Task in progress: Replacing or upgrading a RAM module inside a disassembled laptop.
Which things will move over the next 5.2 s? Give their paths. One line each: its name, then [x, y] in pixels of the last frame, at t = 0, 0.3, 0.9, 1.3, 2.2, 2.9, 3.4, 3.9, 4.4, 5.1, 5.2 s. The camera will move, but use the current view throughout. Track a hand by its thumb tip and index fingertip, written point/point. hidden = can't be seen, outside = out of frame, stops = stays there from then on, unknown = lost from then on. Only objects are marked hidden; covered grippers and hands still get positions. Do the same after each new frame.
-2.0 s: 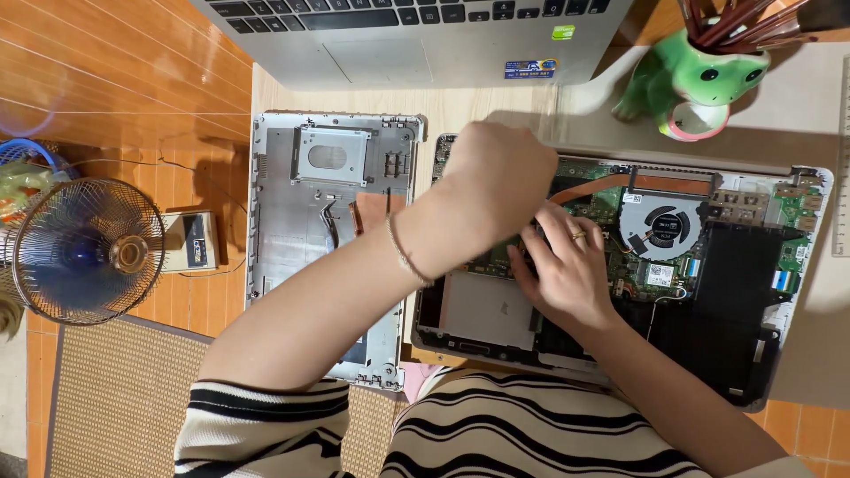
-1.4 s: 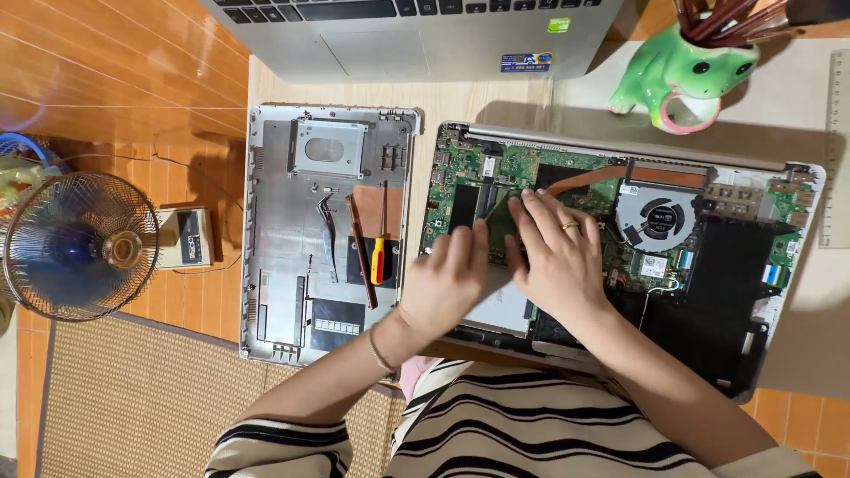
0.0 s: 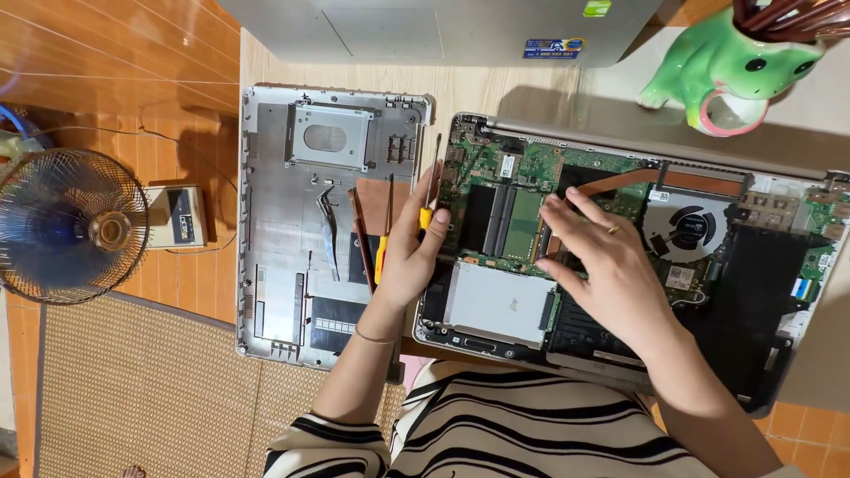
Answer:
right hand: [540, 265]/[546, 211] [539, 262]/[542, 215] [539, 275]/[543, 212] [535, 278]/[553, 194] [551, 222]/[567, 185] [538, 210]/[553, 190] [536, 210]/[550, 204] [535, 206]/[548, 204] [508, 231]/[536, 180] [540, 224]/[546, 203] [532, 221]/[550, 205]

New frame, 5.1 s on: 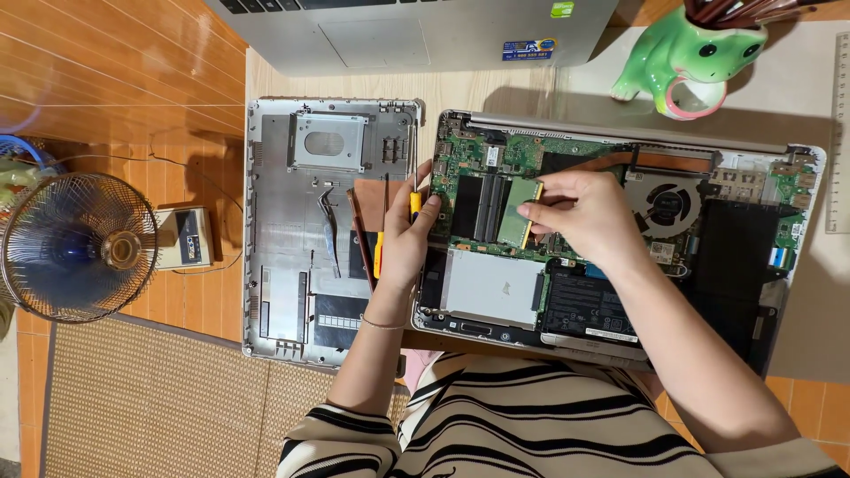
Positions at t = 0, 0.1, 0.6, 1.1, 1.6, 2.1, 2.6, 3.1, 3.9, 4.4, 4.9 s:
green RAM module: [519, 212] [513, 212] [510, 211] [510, 212] [509, 212] [510, 209] [511, 209] [521, 214] [557, 208] [573, 251] [532, 220]
right hand: [525, 208]/[530, 189] [517, 206]/[533, 190] [517, 201]/[527, 202] [516, 203]/[527, 205] [514, 205]/[529, 212] [513, 201]/[531, 213] [516, 200]/[526, 212] [530, 204]/[535, 212] [566, 201]/[555, 197] [600, 252]/[583, 259] [545, 216]/[549, 204]

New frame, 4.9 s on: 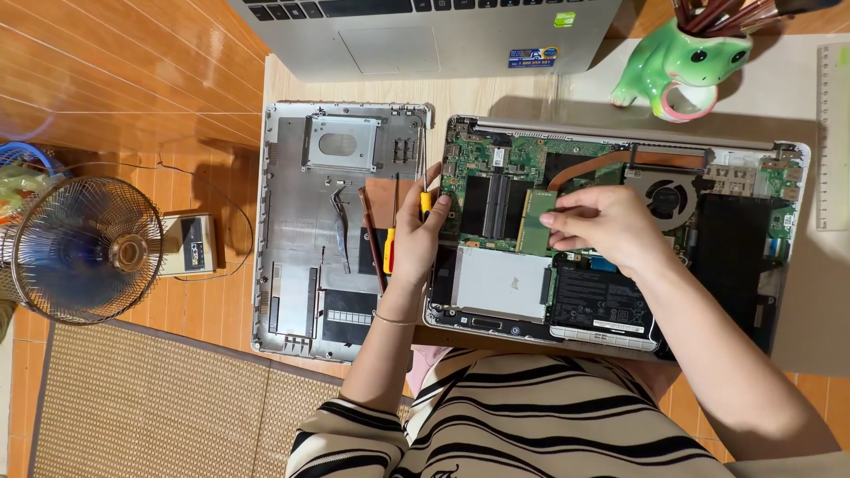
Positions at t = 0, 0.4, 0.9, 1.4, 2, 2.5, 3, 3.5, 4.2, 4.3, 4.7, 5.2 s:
green RAM module: [537, 222] [523, 211] stops
right hand: [550, 217]/[553, 206] [532, 205]/[535, 207] [532, 204]/[535, 206] [530, 206]/[536, 214] [528, 199]/[543, 218] [528, 199]/[543, 220] [531, 194]/[536, 211] [526, 197]/[534, 215] [521, 215]/[538, 215] [518, 215]/[540, 216] [516, 218]/[547, 226] [522, 217]/[555, 217]

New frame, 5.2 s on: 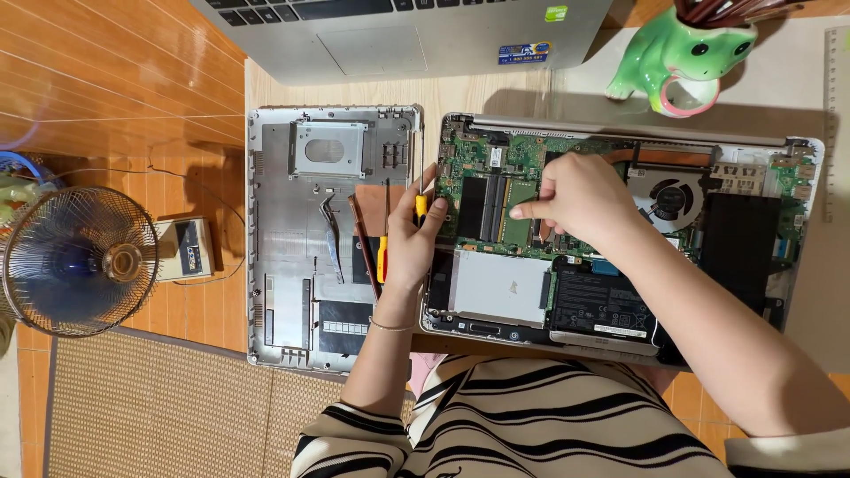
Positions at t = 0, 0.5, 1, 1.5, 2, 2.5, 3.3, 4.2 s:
right hand: [516, 219]/[549, 217] [513, 236]/[538, 173] [534, 205]/[535, 196] [528, 207]/[530, 202] [525, 206]/[529, 206] [529, 207]/[538, 212] stops

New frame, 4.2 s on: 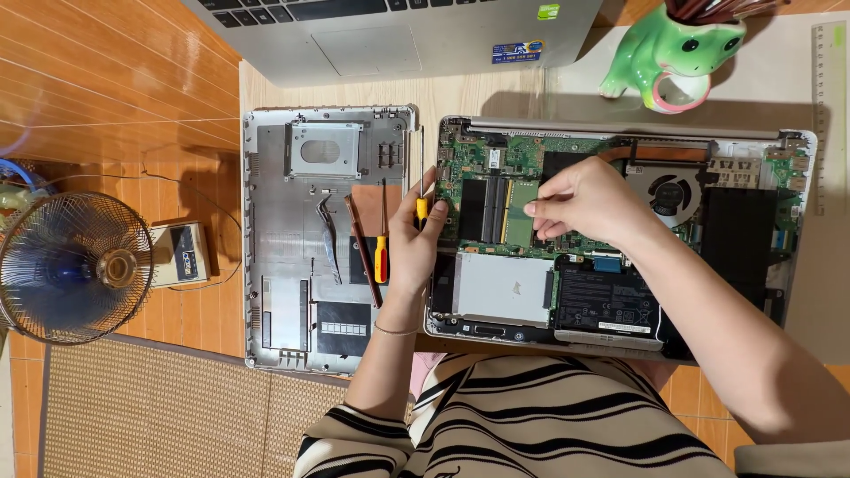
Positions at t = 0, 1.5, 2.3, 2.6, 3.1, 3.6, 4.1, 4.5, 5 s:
green RAM module: [521, 212] [523, 211] [518, 215] [519, 213] [571, 219] stops
yellow and dark blue screwdriver: [422, 199] [423, 198] [425, 201] [426, 199] [427, 200] [433, 173] [434, 152] [432, 193] [430, 237]
left hand: [445, 204]/[434, 170] [446, 204]/[435, 170] [447, 204]/[436, 172] [447, 204]/[437, 171] [448, 204]/[438, 171] [453, 182]/[448, 148] [449, 157]/[448, 127] [409, 234]/[402, 216] [497, 270]/[497, 250]
right hand: [530, 207]/[533, 212] [513, 228]/[539, 176] [512, 229]/[523, 174] [511, 227]/[542, 167] [529, 293]/[518, 226] [538, 282]/[526, 208] [701, 217]/[734, 154] [733, 239]/[758, 196] [738, 253]/[746, 217]

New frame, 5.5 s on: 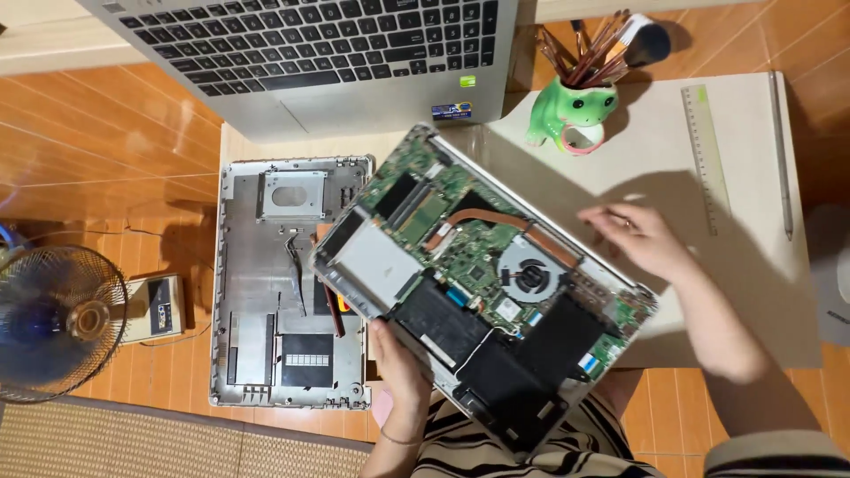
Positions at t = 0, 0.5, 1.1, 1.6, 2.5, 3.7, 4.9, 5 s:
green RAM module: [424, 218] [424, 218] [424, 218] [424, 218] [424, 218] [424, 218] [433, 205] [434, 204]
opened laptop with exposed motherboard: [481, 281] [475, 286] [484, 286] [512, 286] [521, 264] stops
yellow and dark blue screwdriver: hidden hidden hidden hidden [358, 228] hidden [349, 249] [349, 249]
turquoise tin with gold interior: hidden hidden [654, 174] [649, 151] stops
left hand: [377, 323]/[391, 312] [362, 329]/[378, 328] [380, 326]/[386, 304] [423, 332]/[435, 306] [376, 247]/[372, 238] [364, 234]/[360, 223] [462, 261]/[464, 238] [462, 263]/[465, 237]
right hand: [596, 227]/[582, 219] [544, 242]/[533, 224] [685, 164]/[688, 157] [591, 214]/[604, 198] [454, 258]/[485, 200] [491, 239]/[513, 199] [490, 212]/[499, 211] [490, 213]/[499, 213]

